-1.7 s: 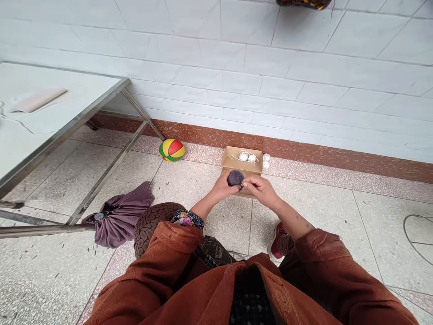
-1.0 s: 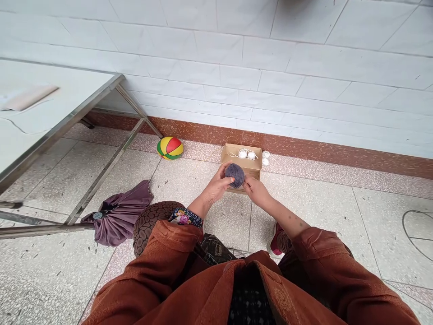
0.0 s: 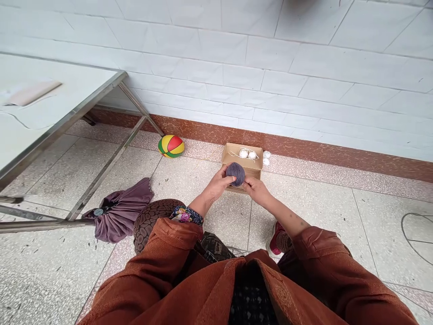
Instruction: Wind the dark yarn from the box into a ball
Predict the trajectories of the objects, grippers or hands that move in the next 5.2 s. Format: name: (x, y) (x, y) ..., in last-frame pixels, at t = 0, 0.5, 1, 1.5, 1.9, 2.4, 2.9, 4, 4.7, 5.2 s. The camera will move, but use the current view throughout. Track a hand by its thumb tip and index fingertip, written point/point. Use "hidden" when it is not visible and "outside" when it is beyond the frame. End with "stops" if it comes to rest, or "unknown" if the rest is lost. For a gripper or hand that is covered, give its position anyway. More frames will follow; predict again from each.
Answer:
dark purple yarn ball: (235, 174) (241, 182) (243, 184) (226, 166) (229, 173) (245, 187) (233, 172) (233, 173) (242, 183) (232, 174)
left hand: (236, 179)/(237, 164) (242, 189)/(243, 168) (239, 191)/(248, 170) (225, 171)/(227, 158) (232, 178)/(232, 166) (243, 194)/(249, 171) (237, 178)/(234, 165) (236, 178)/(234, 167) (238, 187)/(248, 170) (237, 177)/(232, 167)
right hand: (241, 183)/(238, 184) (248, 175)/(247, 179) (250, 172)/(250, 176) (239, 200)/(239, 204) (243, 196)/(238, 198) (251, 174)/(250, 178) (239, 191)/(239, 195) (240, 189)/(241, 193) (249, 174)/(250, 182) (240, 189)/(240, 193)

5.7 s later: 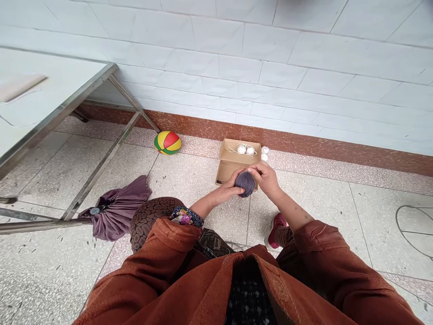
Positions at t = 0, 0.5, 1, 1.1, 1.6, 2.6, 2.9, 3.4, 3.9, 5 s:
dark purple yarn ball: (245, 184) (230, 169) (240, 181) (242, 184) (230, 172) (233, 173) (229, 173) (240, 181) (228, 173) (229, 173)
left hand: (244, 191)/(247, 169) (231, 173)/(233, 164) (240, 187)/(242, 167) (241, 190)/(245, 166) (232, 175)/(232, 165) (233, 179)/(237, 165) (234, 178)/(231, 166) (239, 188)/(244, 166) (232, 178)/(229, 164) (233, 176)/(230, 166)
right hand: (248, 168)/(247, 172) (240, 180)/(238, 183) (246, 171)/(244, 174) (247, 168)/(246, 172) (240, 181)/(241, 184) (244, 174)/(242, 178) (236, 187)/(236, 189) (246, 169)/(245, 173) (236, 187)/(235, 190) (235, 188)/(234, 191)

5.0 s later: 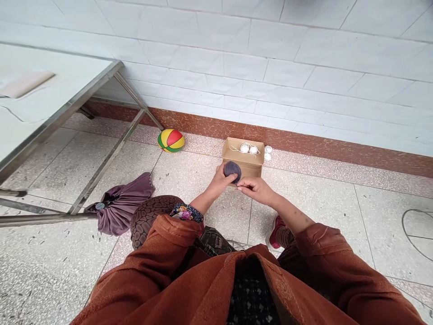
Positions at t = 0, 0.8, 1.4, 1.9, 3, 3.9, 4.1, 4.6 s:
dark purple yarn ball: (232, 172) (240, 179) (230, 169) (243, 183) (240, 181) (231, 171) (240, 181) (229, 169)
left hand: (237, 175)/(233, 165) (236, 183)/(247, 165) (233, 172)/(229, 162) (242, 189)/(245, 168) (241, 189)/(245, 166) (235, 179)/(232, 160) (241, 190)/(242, 164) (233, 174)/(230, 162)
right hand: (238, 187)/(238, 190) (247, 171)/(247, 176) (238, 184)/(237, 186) (245, 166)/(245, 169) (248, 164)/(248, 168) (242, 179)/(240, 182) (248, 166)/(247, 170) (235, 186)/(235, 190)

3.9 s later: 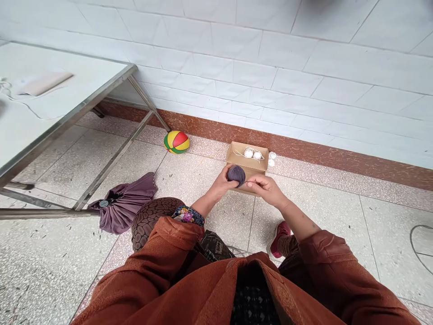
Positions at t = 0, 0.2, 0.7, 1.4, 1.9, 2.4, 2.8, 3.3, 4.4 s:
dark purple yarn ball: (236, 175) (245, 186) (234, 174) (245, 185) (233, 176) (244, 186) (239, 179) (234, 174) (233, 177)
left hand: (240, 184)/(237, 164) (245, 195)/(247, 169) (238, 179)/(236, 166) (244, 194)/(249, 172) (237, 183)/(235, 168) (243, 193)/(250, 172) (234, 181)/(244, 167) (235, 177)/(233, 168) (238, 180)/(235, 169)
right hand: (247, 184)/(245, 187) (254, 172)/(252, 176) (239, 191)/(239, 195) (250, 174)/(249, 179) (237, 195)/(237, 200) (250, 173)/(249, 179) (247, 181)/(244, 184) (240, 189)/(241, 193) (242, 189)/(242, 193)

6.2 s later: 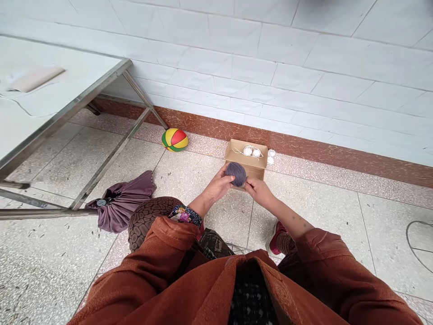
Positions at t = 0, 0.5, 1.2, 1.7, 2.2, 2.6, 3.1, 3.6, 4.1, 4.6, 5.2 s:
dark purple yarn ball: (235, 174) (242, 186) (233, 173) (245, 187) (233, 172) (242, 186) (242, 181) (232, 174) (242, 182) (232, 172) (245, 186)
left hand: (235, 178)/(237, 165) (244, 191)/(246, 172) (237, 176)/(234, 164) (243, 188)/(249, 171) (234, 174)/(234, 164) (245, 189)/(247, 173) (238, 183)/(246, 168) (236, 176)/(232, 166) (236, 184)/(248, 171) (233, 174)/(232, 165) (240, 190)/(249, 174)
right hand: (243, 184)/(242, 187) (250, 174)/(249, 178) (238, 192)/(238, 196) (251, 172)/(251, 177) (241, 186)/(240, 190) (246, 178)/(245, 181) (249, 178)/(246, 181) (239, 190)/(239, 195) (252, 170)/(252, 175) (239, 193)/(238, 196) (250, 173)/(249, 178)

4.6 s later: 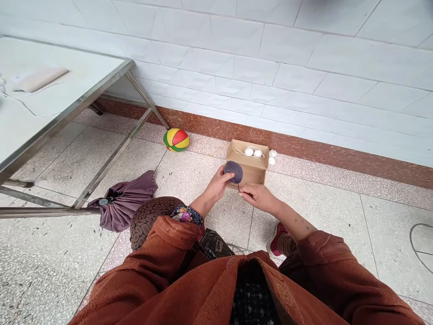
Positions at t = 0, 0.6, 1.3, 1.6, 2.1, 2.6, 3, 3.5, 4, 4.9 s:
dark purple yarn ball: (233, 172) (246, 187) (241, 182) (248, 191) (233, 172) (244, 187) (236, 174) (241, 186) (235, 170) (238, 160)
left hand: (235, 175)/(234, 166) (241, 191)/(251, 175) (243, 186)/(246, 174) (241, 192)/(253, 177) (235, 175)/(234, 166) (243, 191)/(248, 173) (236, 177)/(239, 165) (243, 190)/(246, 176) (232, 174)/(242, 160) (244, 164)/(239, 150)
right hand: (240, 194)/(239, 196) (252, 174)/(250, 179) (247, 182)/(246, 184) (252, 172)/(253, 175) (241, 189)/(240, 192) (250, 175)/(251, 178) (246, 180)/(243, 183) (247, 178)/(246, 181) (250, 173)/(248, 178) (258, 161)/(255, 165)

